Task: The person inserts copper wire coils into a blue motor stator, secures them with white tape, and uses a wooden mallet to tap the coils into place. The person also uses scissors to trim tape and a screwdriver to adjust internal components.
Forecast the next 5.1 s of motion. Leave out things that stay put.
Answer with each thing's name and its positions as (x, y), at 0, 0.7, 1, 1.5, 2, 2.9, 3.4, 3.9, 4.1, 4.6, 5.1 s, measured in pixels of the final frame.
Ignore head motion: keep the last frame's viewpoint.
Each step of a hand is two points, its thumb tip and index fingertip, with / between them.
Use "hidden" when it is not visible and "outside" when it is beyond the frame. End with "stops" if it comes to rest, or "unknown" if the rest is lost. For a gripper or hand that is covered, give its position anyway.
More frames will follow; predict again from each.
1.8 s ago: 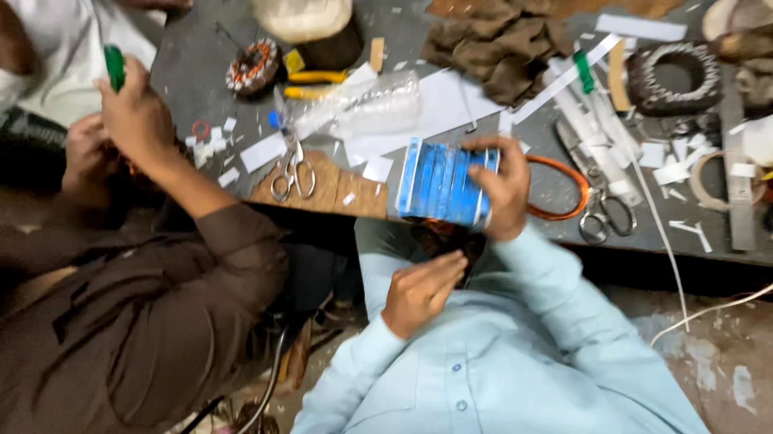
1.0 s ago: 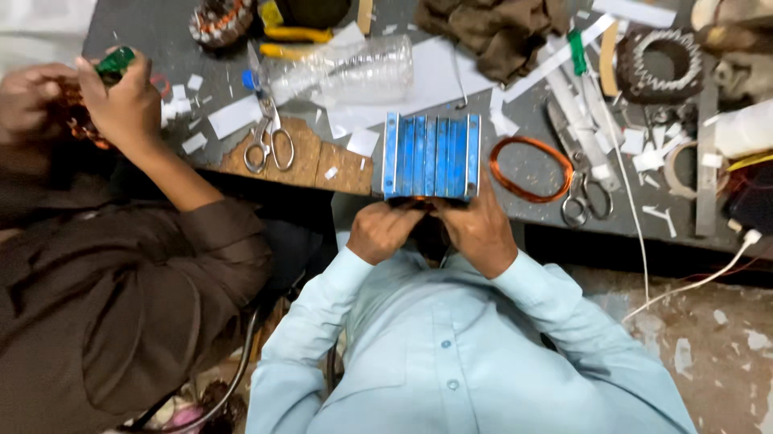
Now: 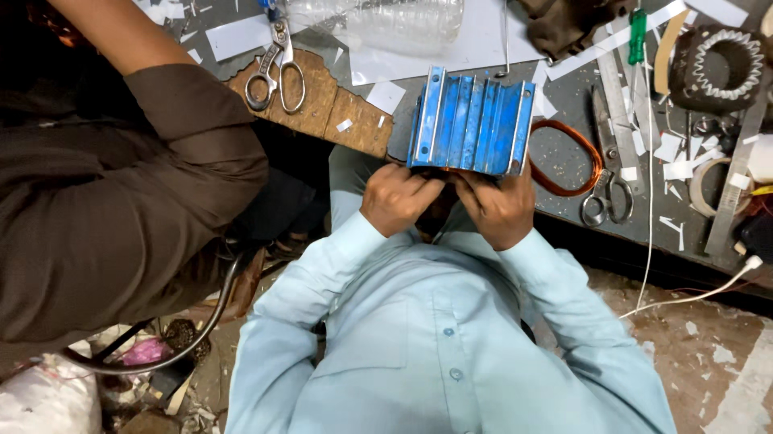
blue finned motor stator: (472, 124) (471, 125) (470, 127) (479, 134) (482, 113) (496, 119) stops
copper wire coil: (564, 158) (564, 158) (564, 158) (564, 158) (563, 165) (628, 298) (511, 267) (472, 247) (459, 232) (465, 255) (469, 252)
left hand: (432, 183)/(437, 180) (440, 170)/(411, 132) (434, 169)/(413, 130) (421, 125)/(465, 71) (476, 196)/(461, 178) (555, 257)/(566, 185) (503, 237)/(517, 257) (453, 209)/(472, 230) (431, 194)/(454, 214) (446, 208)/(463, 231) (465, 205)/(481, 225)
right hand: (458, 179)/(461, 159) (469, 174)/(507, 143) (473, 173)/(516, 132) (448, 233)/(470, 175) (597, 163)/(608, 147) (690, 292)/(688, 282) (546, 262)/(541, 245) (514, 255)/(514, 248) (519, 266)/(513, 241) (510, 287)/(504, 263) (565, 304)/(529, 284)

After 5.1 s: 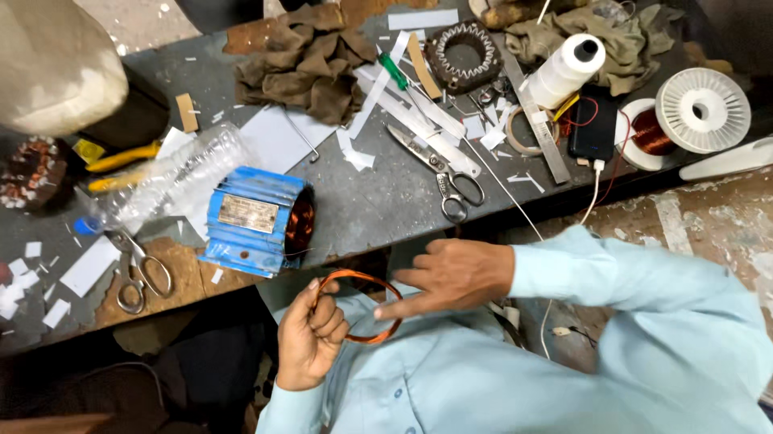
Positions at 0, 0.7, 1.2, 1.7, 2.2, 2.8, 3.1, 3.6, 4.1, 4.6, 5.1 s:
copper wire coil: (360, 306) (367, 315) (373, 315) (379, 368) (392, 339) (397, 316) (401, 315) (371, 265) (342, 142) (263, 181) (265, 184)
left hand: (311, 285)/(334, 289) (317, 289)/(339, 294) (321, 344)/(326, 300) (326, 395)/(313, 392) (395, 363)/(386, 334) (405, 342)/(392, 320) (388, 333)/(382, 320) (416, 312)/(459, 263) (301, 133)/(312, 117) (207, 185)/(206, 167) (239, 243)/(225, 224)
right hand: (429, 297)/(387, 310) (414, 333)/(386, 308) (428, 332)/(432, 299) (441, 369)/(449, 340) (426, 345)/(434, 318) (433, 326)/(437, 306) (432, 332)/(441, 310) (449, 274)/(459, 254) (371, 173)/(370, 145) (283, 193)/(284, 187) (294, 204)/(285, 194)

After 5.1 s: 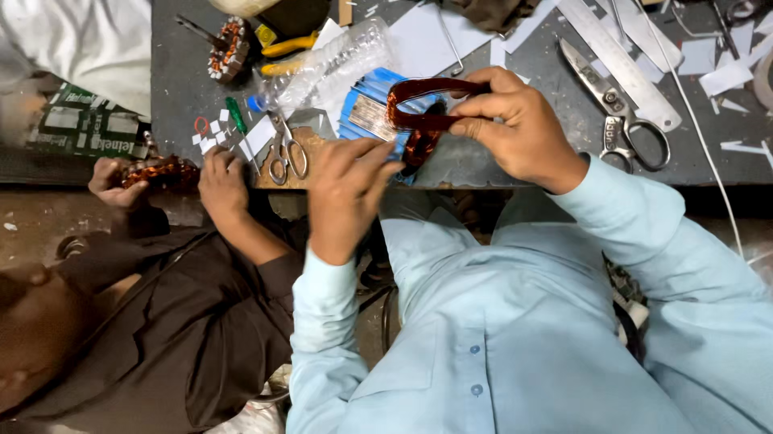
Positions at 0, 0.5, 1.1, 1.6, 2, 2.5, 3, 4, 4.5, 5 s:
blue finned motor stator: (386, 121) (393, 114) (396, 127) (391, 134) (394, 141) (385, 153) (376, 157) (376, 152) (398, 137) (398, 137)
copper wire coil: (437, 104) (447, 111) (443, 126) (451, 119) (448, 121) (453, 133) (447, 143) (443, 135) (454, 137) (454, 137)
left hand: (399, 164)/(390, 142) (410, 174)/(397, 141) (379, 178)/(381, 169) (338, 149)/(340, 139) (370, 158)/(373, 142) (357, 139)/(360, 128) (348, 131)/(351, 120) (358, 131)/(354, 115) (341, 152)/(339, 133) (461, 238)/(466, 227)
right hand: (461, 132)/(455, 118) (466, 129)/(463, 115) (479, 122)/(491, 116) (458, 141)/(456, 132) (452, 146)/(454, 140) (455, 152)/(451, 139) (455, 160)/(456, 156) (449, 147)/(446, 145) (566, 94)/(547, 84) (530, 195)/(521, 176)

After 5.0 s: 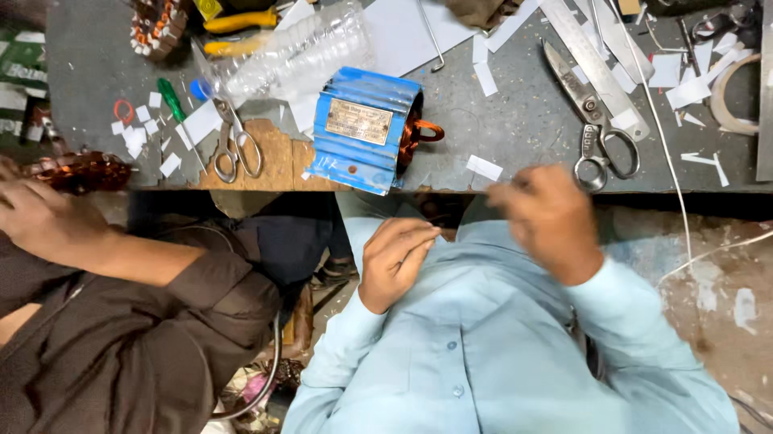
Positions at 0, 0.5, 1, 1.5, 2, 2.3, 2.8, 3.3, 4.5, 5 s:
copper wire coil: (426, 131) (426, 131) (426, 131) (426, 131) (426, 131) (426, 131) (424, 133) (421, 135) (425, 137) (424, 115)
small white insulation paper strip: (484, 168) (478, 167) (482, 191) (478, 232) (437, 228) (419, 236) hidden hidden hidden hidden
left hand: (430, 241)/(435, 230) (446, 247)/(454, 236) (473, 225)/(472, 196) (472, 254)/(474, 229) (425, 237)/(424, 220) (389, 241)/(394, 236) (330, 133)/(330, 115) (328, 127)/(331, 116) (345, 110)/(341, 94) (343, 99)/(333, 87)
right hand: (498, 197)/(491, 178) (493, 201)/(492, 171) (501, 191)/(500, 178) (496, 233)/(490, 221) (444, 237)/(444, 217) (440, 230)/(443, 219) (424, 151)/(425, 142) (426, 155)/(427, 145) (449, 132)/(438, 120) (440, 115)/(440, 114)

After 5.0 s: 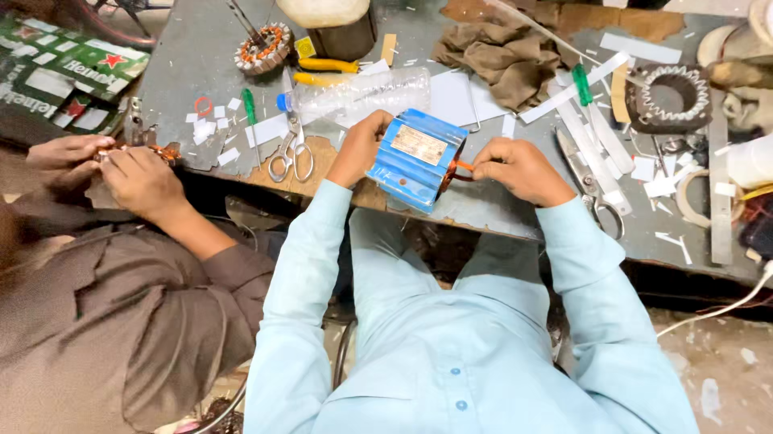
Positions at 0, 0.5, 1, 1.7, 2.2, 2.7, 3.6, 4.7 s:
blue finned motor stator: (418, 158) (419, 157) (421, 158) (419, 169) (429, 181) (440, 181) (444, 176) (426, 186)
copper wire coil: (463, 170) (464, 170) (468, 167) (453, 176) (469, 180) (471, 196) (457, 200) (440, 210)
left hand: (398, 140)/(393, 130) (398, 138)/(394, 129) (393, 138)/(391, 125) (392, 162)/(404, 149) (403, 158)/(415, 157) (407, 174)/(417, 168) (401, 166)/(396, 135) (383, 161)/(379, 141)
right hand: (479, 172)/(478, 171) (488, 175)/(478, 164) (537, 174)/(541, 166) (456, 183)/(460, 182) (470, 178)/(472, 182) (478, 199)/(480, 198) (480, 197)/(483, 196) (469, 209)/(476, 206)

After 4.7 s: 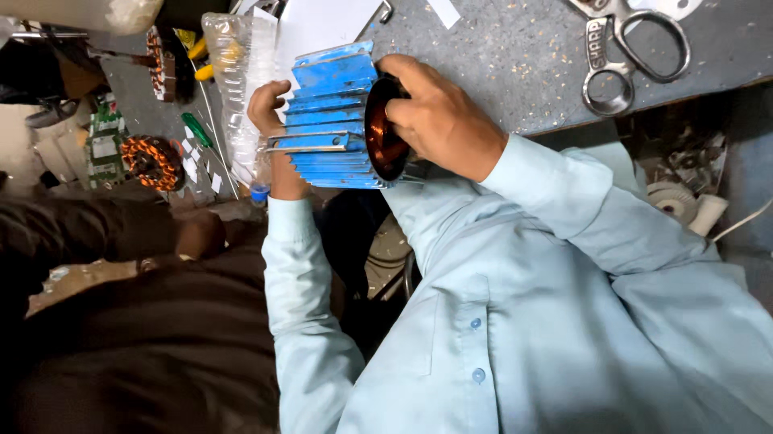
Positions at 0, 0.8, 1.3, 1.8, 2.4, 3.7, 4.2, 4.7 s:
blue finned motor stator: (342, 121) (349, 110) (349, 118) (330, 122) (330, 122) (327, 104) (337, 85) (334, 78)
copper wire coil: (382, 130) (392, 106) (412, 112) (412, 112) (412, 112) (371, 101) (375, 87) (371, 87)
small white insulation paper strip: (444, 12) (444, 12) (444, 12) (495, 82) (408, 196) hidden hidden hidden
left hand: (308, 94)/(284, 77) (325, 102)/(298, 67) (298, 111)/(294, 90) (325, 240)/(313, 237) (383, 213)/(386, 186) (307, 78)/(306, 44) (313, 78)/(311, 48) (307, 74)/(303, 40)
right hand: (397, 126)/(401, 120) (408, 113)/(407, 102) (440, 39)/(425, 33) (482, 143)/(490, 105) (400, 226)/(388, 203) (379, 118)/(381, 115) (384, 106)/(396, 105) (391, 107)/(393, 100)

